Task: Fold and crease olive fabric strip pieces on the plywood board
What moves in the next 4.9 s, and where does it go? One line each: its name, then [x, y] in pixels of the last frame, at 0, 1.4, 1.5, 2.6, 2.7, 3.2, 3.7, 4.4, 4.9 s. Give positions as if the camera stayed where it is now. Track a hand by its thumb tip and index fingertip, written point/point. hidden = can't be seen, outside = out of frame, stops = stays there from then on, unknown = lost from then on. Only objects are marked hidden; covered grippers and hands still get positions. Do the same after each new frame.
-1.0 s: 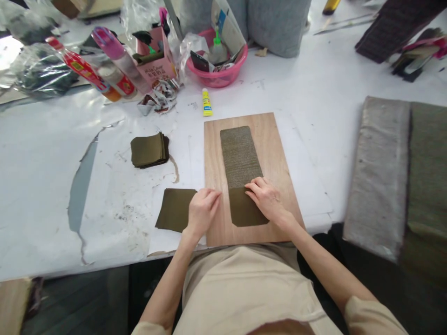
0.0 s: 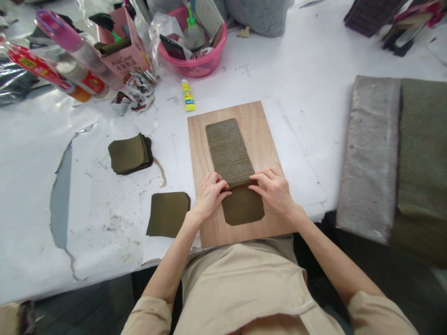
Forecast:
left hand: [230, 192]/[228, 190] [221, 192]/[228, 189] [221, 192]/[227, 188] [226, 195]/[232, 187] [226, 195]/[231, 186] [228, 196]/[235, 186] [230, 196]/[241, 185] [233, 194]/[245, 183] [236, 194]/[250, 183]
right hand: [252, 187]/[250, 179] [239, 188]/[231, 187] [239, 188]/[231, 187] [239, 187]/[234, 186] [242, 186]/[237, 185] [246, 185]/[241, 184] [253, 183]/[246, 182] [258, 181]/[252, 182] [261, 183]/[253, 183]

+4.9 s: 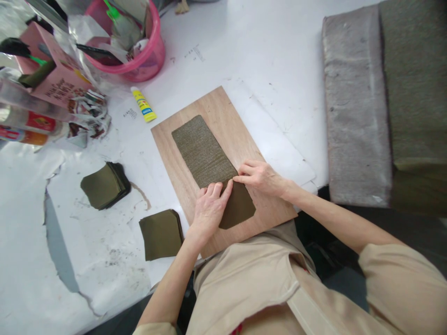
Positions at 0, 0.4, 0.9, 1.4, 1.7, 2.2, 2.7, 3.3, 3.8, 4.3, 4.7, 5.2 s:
olive fabric piece: [235, 205] [235, 204] [230, 203] [233, 205] [235, 209] [162, 233] [165, 232] [159, 235] stops
left hand: [221, 196]/[232, 182] [224, 194]/[234, 181] [202, 208]/[204, 197] [211, 201]/[213, 193] [227, 197]/[225, 194] [140, 238]/[147, 233] [147, 237]/[142, 231] [199, 208]/[201, 200] [214, 197]/[210, 196] [213, 196]/[209, 196] [205, 194]/[208, 192] [202, 197]/[209, 192]
right hand: [241, 179]/[235, 181] [245, 180]/[234, 178] [248, 181]/[237, 179] [232, 184]/[232, 182] [227, 191]/[231, 191] [230, 190]/[232, 188] [230, 190]/[230, 189] [221, 187]/[221, 189] [226, 188]/[222, 189] [221, 189]/[217, 186] [220, 187]/[214, 186] [222, 187]/[214, 187]

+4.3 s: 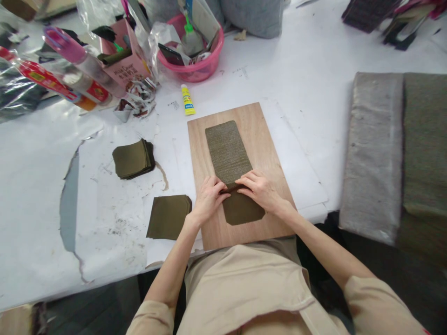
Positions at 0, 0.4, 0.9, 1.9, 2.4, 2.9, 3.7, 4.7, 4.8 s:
left hand: [229, 194]/[226, 192] [224, 189]/[226, 188] [220, 192]/[226, 189] [217, 196]/[222, 190] [227, 195]/[234, 186] [229, 196]/[236, 186] [232, 194]/[245, 183] stops
right hand: [240, 189]/[237, 184] [240, 187]/[233, 185] [240, 187]/[232, 186] [240, 186]/[231, 185] [242, 185]/[236, 185] [247, 184]/[241, 184] [257, 182]/[250, 182] [262, 184]/[253, 180] [261, 185]/[252, 180]

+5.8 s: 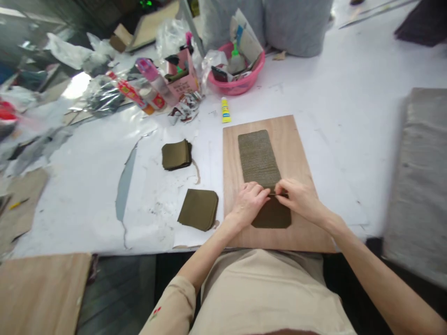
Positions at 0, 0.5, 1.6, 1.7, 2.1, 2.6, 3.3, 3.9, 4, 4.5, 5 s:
olive fabric piece: [271, 210] [207, 204] [196, 209] stops
left hand: [269, 199]/[269, 192] [192, 200]/[194, 197] [240, 196]/[244, 192] [251, 194]/[254, 189] [255, 192]/[256, 189] [254, 191]/[253, 191] [248, 190]/[252, 189] [246, 192]/[251, 189] [246, 192]/[252, 189] [241, 194]/[247, 188] [250, 196]/[258, 188]
right hand: [277, 193]/[279, 195] [274, 197]/[273, 197] [266, 191]/[263, 190] [265, 190]/[263, 190] [265, 191]/[263, 194] [277, 190]/[279, 186] [265, 190]/[257, 187] [264, 190]/[256, 187] [264, 190]/[256, 187] [264, 190]/[257, 188] [272, 188]/[266, 188]

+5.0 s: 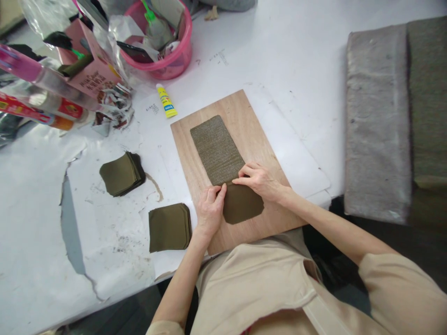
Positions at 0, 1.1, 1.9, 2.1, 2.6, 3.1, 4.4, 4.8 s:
olive fabric piece: [242, 202] [246, 200] [248, 200] [247, 199] [242, 200] [240, 204] [168, 227] [169, 227]
left hand: [221, 196]/[227, 184] [227, 195]/[238, 181] [233, 190]/[246, 178] [234, 189]/[248, 177] [218, 200]/[222, 188] [219, 198]/[219, 193] [153, 229]/[153, 223] [156, 228]/[148, 222]
right hand: [240, 181]/[234, 182] [249, 178]/[241, 179] [256, 176]/[249, 178] [258, 176]/[252, 176] [259, 178]/[248, 176] [243, 182]/[243, 180] [242, 188]/[244, 188] [243, 187]/[244, 188]

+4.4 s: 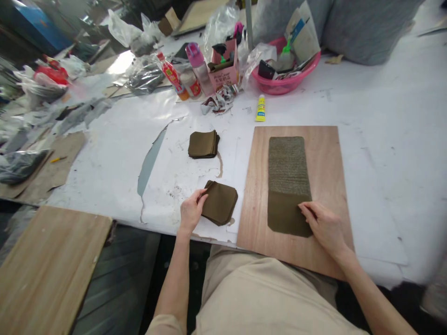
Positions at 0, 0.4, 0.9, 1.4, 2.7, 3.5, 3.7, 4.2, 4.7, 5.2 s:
left hand: [206, 195]/[207, 192] [208, 197]/[204, 188] [232, 194]/[233, 189] [279, 200]/[280, 191] [281, 190]/[277, 192] [282, 200]/[280, 196] [280, 197]/[278, 198] [280, 197]/[279, 198] [279, 197]/[277, 195] [276, 194]/[277, 194]
right hand: [303, 208]/[300, 209] [303, 208]/[300, 209] [291, 199]/[289, 198] [292, 200]/[290, 198] [291, 199]/[286, 197] [290, 201]/[285, 199] [292, 199]/[284, 194] [318, 200]/[326, 205] [291, 198]/[287, 195] [294, 196]/[287, 196]

